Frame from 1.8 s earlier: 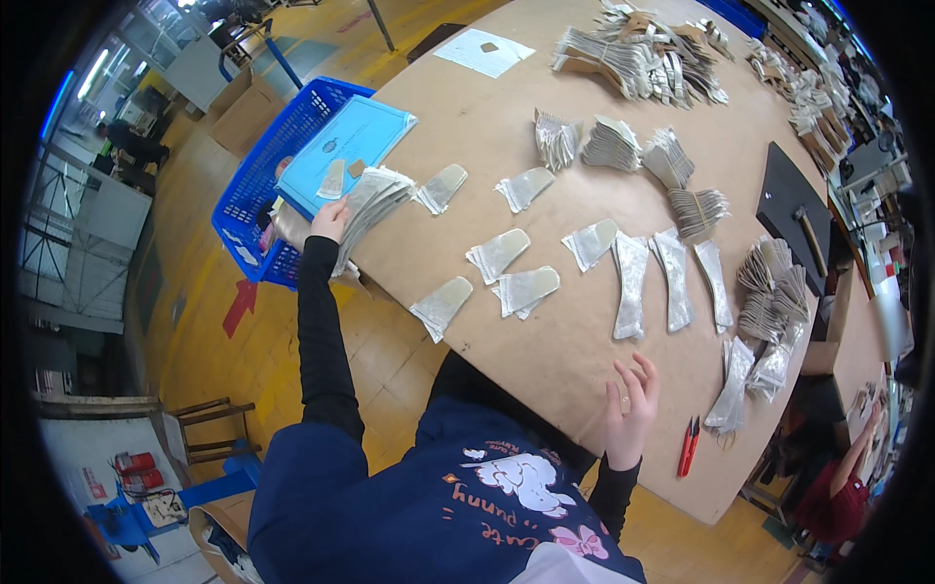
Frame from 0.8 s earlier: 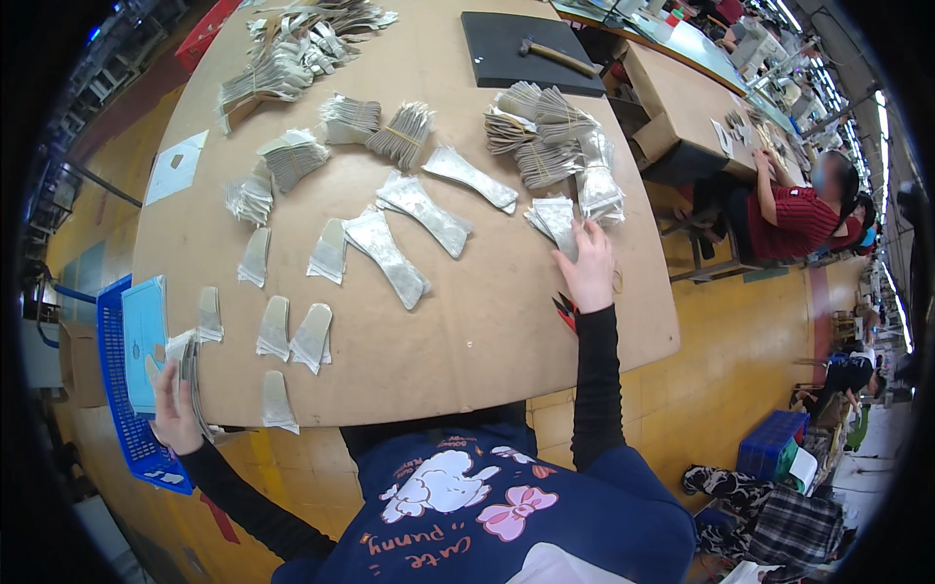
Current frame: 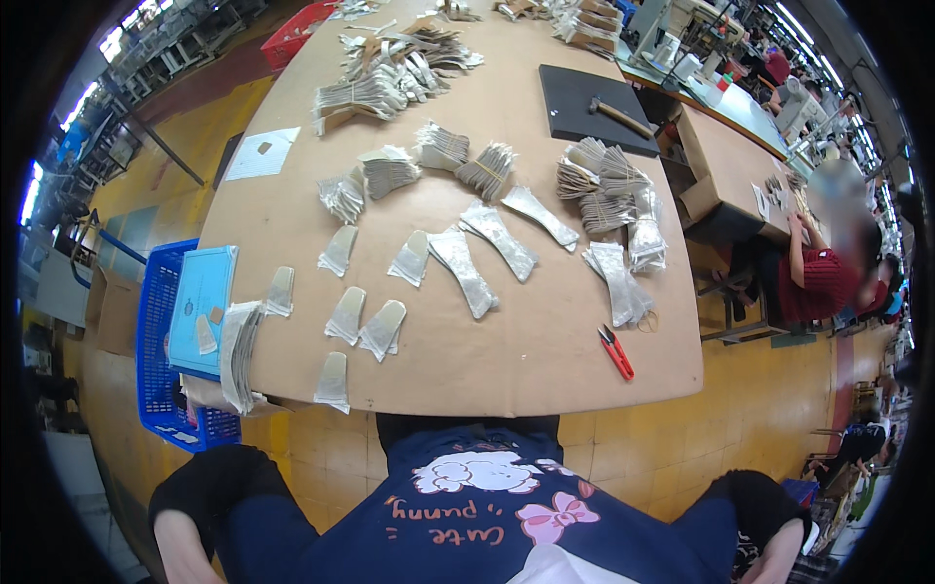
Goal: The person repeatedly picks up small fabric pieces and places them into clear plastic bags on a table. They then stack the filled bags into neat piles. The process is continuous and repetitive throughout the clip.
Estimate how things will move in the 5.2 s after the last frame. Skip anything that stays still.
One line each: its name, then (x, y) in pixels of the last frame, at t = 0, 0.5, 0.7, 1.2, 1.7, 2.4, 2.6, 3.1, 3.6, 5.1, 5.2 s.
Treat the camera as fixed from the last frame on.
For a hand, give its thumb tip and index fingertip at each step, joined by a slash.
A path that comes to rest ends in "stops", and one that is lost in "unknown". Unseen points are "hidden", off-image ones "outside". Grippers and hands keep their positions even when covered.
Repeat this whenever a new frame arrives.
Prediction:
long silver fabric strip: (465, 272) (465, 272) (465, 272) (488, 288) (545, 303) (577, 306) (595, 305) (530, 367) (519, 383) (506, 397) (506, 397)
short rounded silver fabric piece: (279, 291) (279, 291) (279, 291) (279, 291) (283, 288) (421, 343) (455, 351) (445, 331) stops
left hand: (266, 578)/(290, 577) (500, 469)/(505, 455) (500, 450)/(497, 441) (431, 388)/(429, 383) (287, 305)/(275, 296) (398, 365)/(391, 342) (442, 371)/(441, 351) (465, 390)/(451, 378) (460, 394)/(450, 382) (460, 374)/(451, 374) (446, 351)/(440, 351)
right hand: (666, 574)/(656, 575) (599, 325)/(596, 318) (514, 287)/(485, 281) (500, 316)/(491, 307) (539, 312)/(547, 300) (581, 316)/(583, 308) (594, 316)/(596, 304) (538, 372)/(537, 362) (525, 388)/(524, 381) (544, 336)/(553, 322) (548, 331)/(554, 316)

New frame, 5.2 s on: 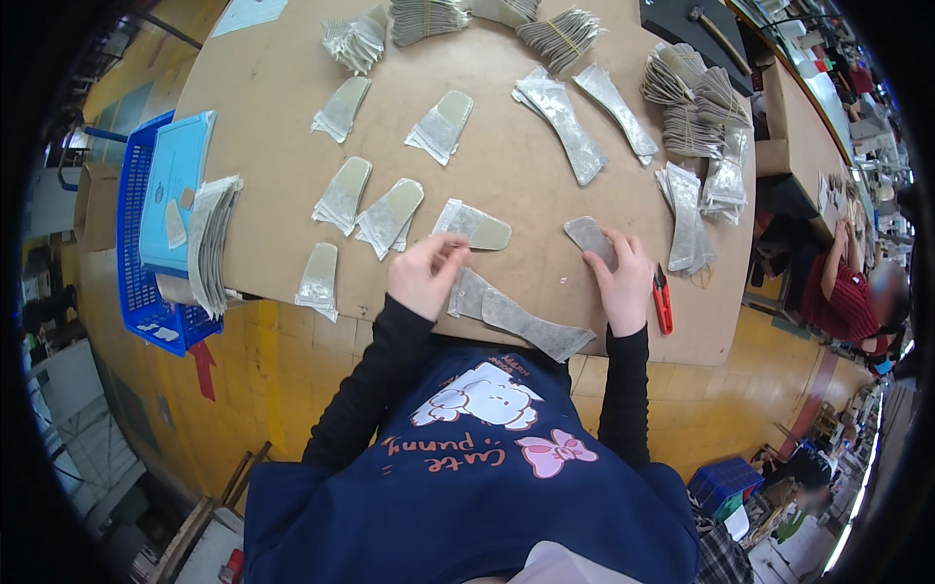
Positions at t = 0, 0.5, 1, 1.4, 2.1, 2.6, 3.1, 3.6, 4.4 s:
long silver fabric strip: (535, 328) (535, 328) (535, 328) (535, 328) (531, 328) (517, 232) (488, 230) (492, 225) (205, 223)
long silver fabric strip: (599, 247) (550, 239) (530, 238) (515, 241) (529, 229) (589, 244) (495, 233) (492, 230) (210, 223)
short rounded silver fabric piece: (472, 226) (476, 228) (476, 229) (472, 228) (488, 210) (581, 175) hidden hidden hidden
short rounded silver fabric piece: (469, 295) (469, 295) (469, 295) (469, 295) (501, 224) (528, 165) (452, 203) (473, 198) (226, 179)
left hand: (466, 253)/(459, 251) (465, 223)/(462, 216) (469, 224)/(463, 217) (468, 223)/(463, 217) (514, 284)/(526, 261) (517, 249)/(522, 239) (489, 252)/(433, 221) (498, 260)/(515, 238) (208, 238)/(193, 228)
right hand: (593, 251)/(605, 234) (553, 239)/(547, 215) (534, 237)/(527, 218) (514, 240)/(507, 223) (539, 228)/(536, 208) (593, 273)/(601, 230) (532, 273)/(534, 243) (559, 275)/(557, 241) (600, 246)/(598, 226)

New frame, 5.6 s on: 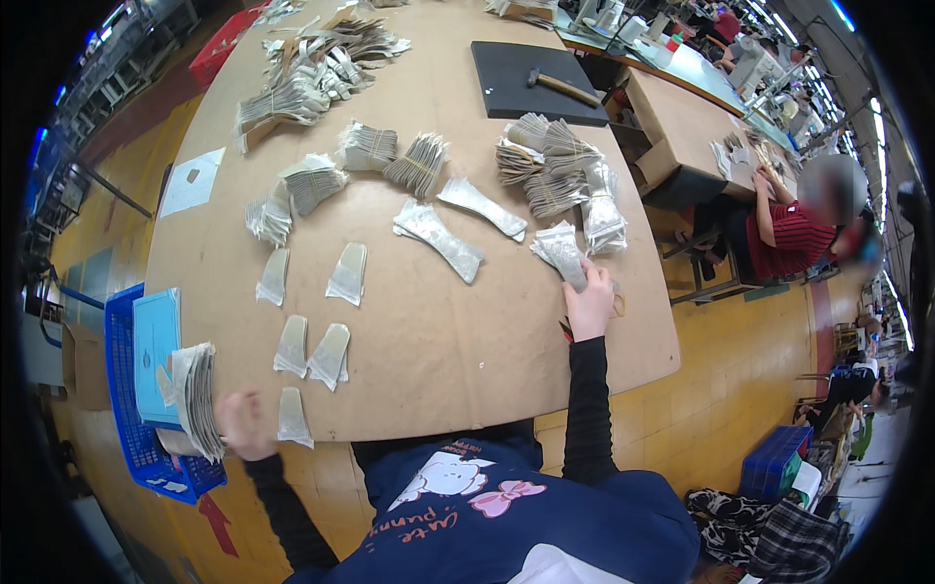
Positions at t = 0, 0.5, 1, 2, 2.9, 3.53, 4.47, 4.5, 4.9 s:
long silver fabric strip: (565, 257) (513, 331) (493, 329) (424, 361) (427, 359) (432, 361) (496, 372) (495, 371) (483, 335)
short rounded silver fabric piece: (292, 416) (292, 416) (292, 416) (292, 416) (292, 416) (298, 412) (416, 337) stops
left hand: (249, 399)/(245, 390) (415, 418)/(417, 408) (419, 415)/(421, 406) (425, 414)/(424, 405) (421, 404)/(420, 396) (313, 423)/(292, 423) (409, 409)/(400, 395) (410, 409)/(401, 397) (412, 340)/(396, 321)
right hand: (568, 281)/(585, 267) (485, 368)/(463, 358) (502, 336)/(505, 310) (437, 357)/(443, 351) (438, 353)/(443, 347) (445, 351)/(446, 348) (505, 359)/(502, 354) (504, 358)/(500, 352) (496, 327)/(493, 319)

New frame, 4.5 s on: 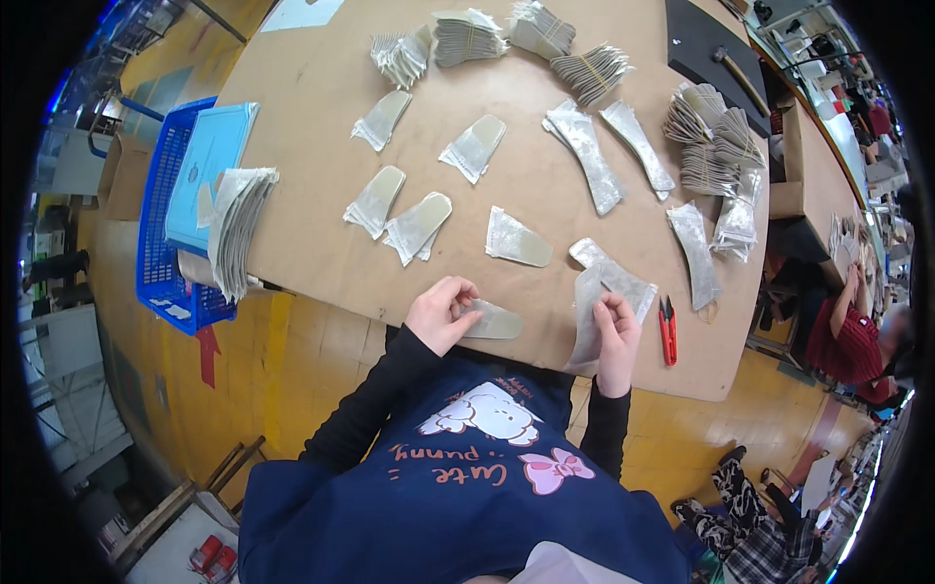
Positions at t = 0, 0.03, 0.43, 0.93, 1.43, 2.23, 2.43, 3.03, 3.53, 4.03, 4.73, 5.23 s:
long silver fabric strip: (587, 314) (586, 312) (597, 273) (548, 258) (549, 255) (568, 262) (568, 262) (568, 262) (568, 262) (568, 262) (537, 276) (493, 273)
long silver fabric strip: (617, 277) (617, 277) (617, 277) (617, 277) (617, 277) (694, 284) (596, 301) (531, 340) (525, 325) (543, 347) (535, 282) (491, 279)
short rounded silver fabric piece: (517, 238) (517, 238) (519, 239) (513, 233) (511, 236) (507, 230) (507, 230) (507, 230) (507, 230) (507, 230) (539, 228) (478, 242)
short rounded silver fabric piece: (491, 321) (491, 320) (484, 316) (484, 316) (484, 316) (484, 316) (491, 317) (494, 316) (482, 314) (499, 269) (526, 197) hidden
left hand: (475, 310)/(473, 292) (476, 311)/(472, 294) (510, 240)/(502, 213) (505, 239)/(500, 211) (515, 237)/(501, 217) (497, 261)/(491, 240) (481, 313)/(476, 306) (482, 313)/(473, 314) (488, 313)/(473, 315) (541, 289)/(541, 272) (515, 264)/(527, 247) (519, 288)/(527, 265)
right hand: (599, 304)/(597, 297) (597, 302)/(595, 295) (610, 269)/(609, 259) (570, 261)/(568, 255) (558, 249)/(557, 247) (694, 292)/(690, 287) (615, 312)/(619, 310) (545, 341)/(552, 338) (534, 325)/(544, 324) (573, 359)/(580, 356) (539, 291)/(548, 273) (549, 301)/(536, 276)

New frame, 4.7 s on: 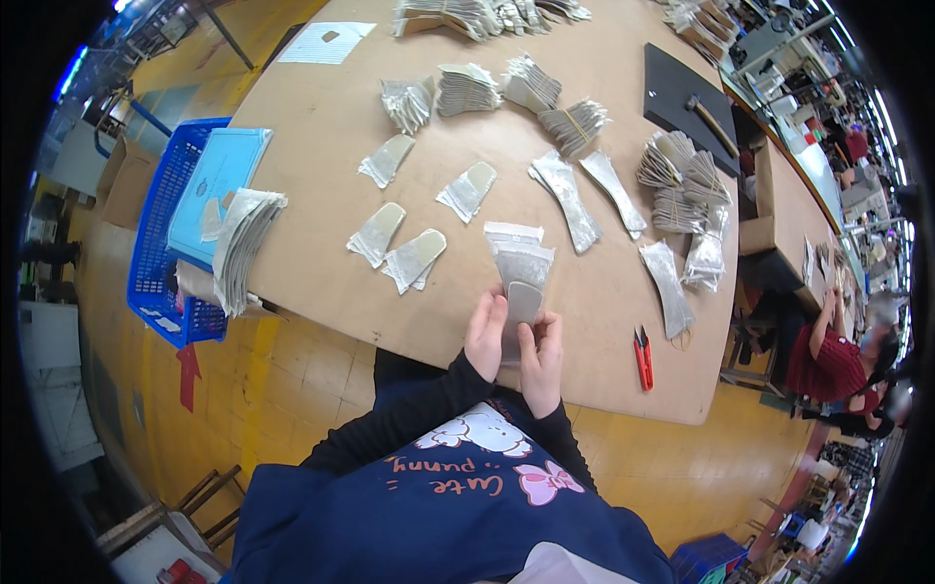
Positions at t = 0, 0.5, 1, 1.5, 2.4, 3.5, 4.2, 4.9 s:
stack of joined silver fabric strips: (243, 245) (243, 245) (243, 245) (251, 238) (279, 224) (268, 214) (293, 187) (289, 185)
long silver fabric strip: (522, 311) (480, 310) (226, 194) (237, 234) hidden hidden hidden hidden
long silver fabric strip: (520, 315) (461, 323) (210, 202) (234, 237) hidden hidden hidden hidden
short rounded silver fabric piece: (523, 269) (467, 283) (245, 138) (253, 200) hidden hidden hidden hidden
left hand: (502, 299)/(513, 286) (505, 324)/(512, 302) (221, 227)/(220, 209) (236, 253)/(236, 244) (308, 238)/(264, 209) (303, 219)/(264, 188) (327, 200)/(293, 153) (313, 191)/(292, 158)
right hand: (523, 326)/(531, 310) (532, 337)/(520, 314) (570, 301)/(575, 282) (549, 303)/(552, 290) (542, 300)/(543, 289) stops

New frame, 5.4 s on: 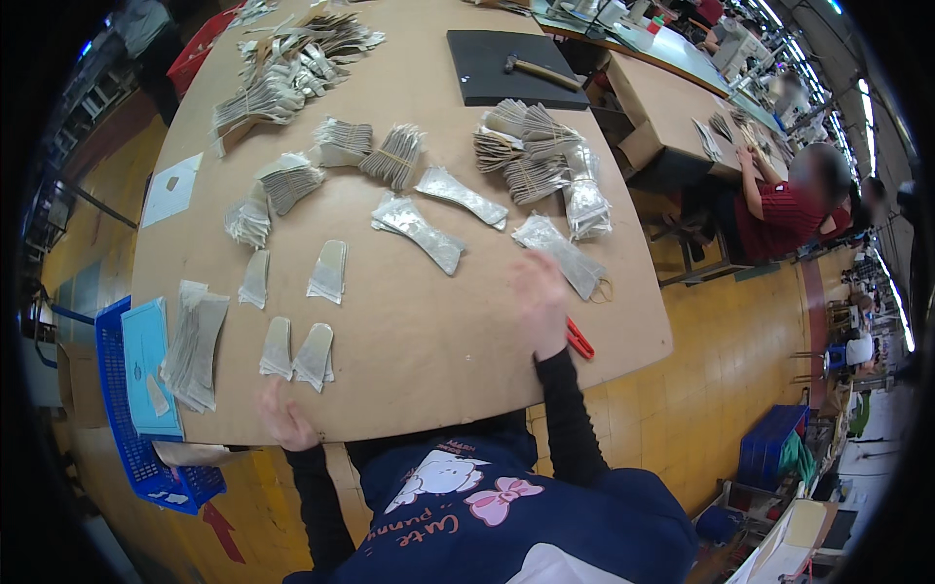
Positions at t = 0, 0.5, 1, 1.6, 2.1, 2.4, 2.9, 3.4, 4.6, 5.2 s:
long silver fabric strip: (562, 254) (547, 248) (471, 291) (489, 301) (571, 255) (556, 259) (514, 354) (480, 364) (486, 358) (453, 382)
long silver fabric strip: hidden hidden (545, 260) (545, 260) (545, 260) (540, 240) (484, 335) (509, 319) stops
short rounded silver fabric piece: (278, 347) (278, 347) (278, 347) (278, 347) (278, 347) (278, 347) (278, 347) (245, 345) (379, 290) (379, 290)
short rounded silver fabric piece: hidden hidden hidden hidden hidden hidden hidden hidden (399, 368) (407, 386)
left hand: (286, 397)/(272, 379) (310, 400)/(303, 387) (308, 400)/(304, 388) (311, 400)/(306, 390) (319, 396)/(316, 388) (321, 395)/(318, 389) (304, 381)/(289, 372) (259, 349)/(231, 325) (390, 359)/(382, 342) (399, 388)/(379, 352)
right hand: (519, 281)/(520, 267) (550, 273)/(564, 250) (499, 296)/(505, 255) (507, 300)/(490, 285) (561, 271)/(565, 256) (556, 281)/(564, 260) (502, 332)/(500, 326) (500, 349)/(477, 337) (488, 357)/(483, 340) (459, 382)/(453, 365)

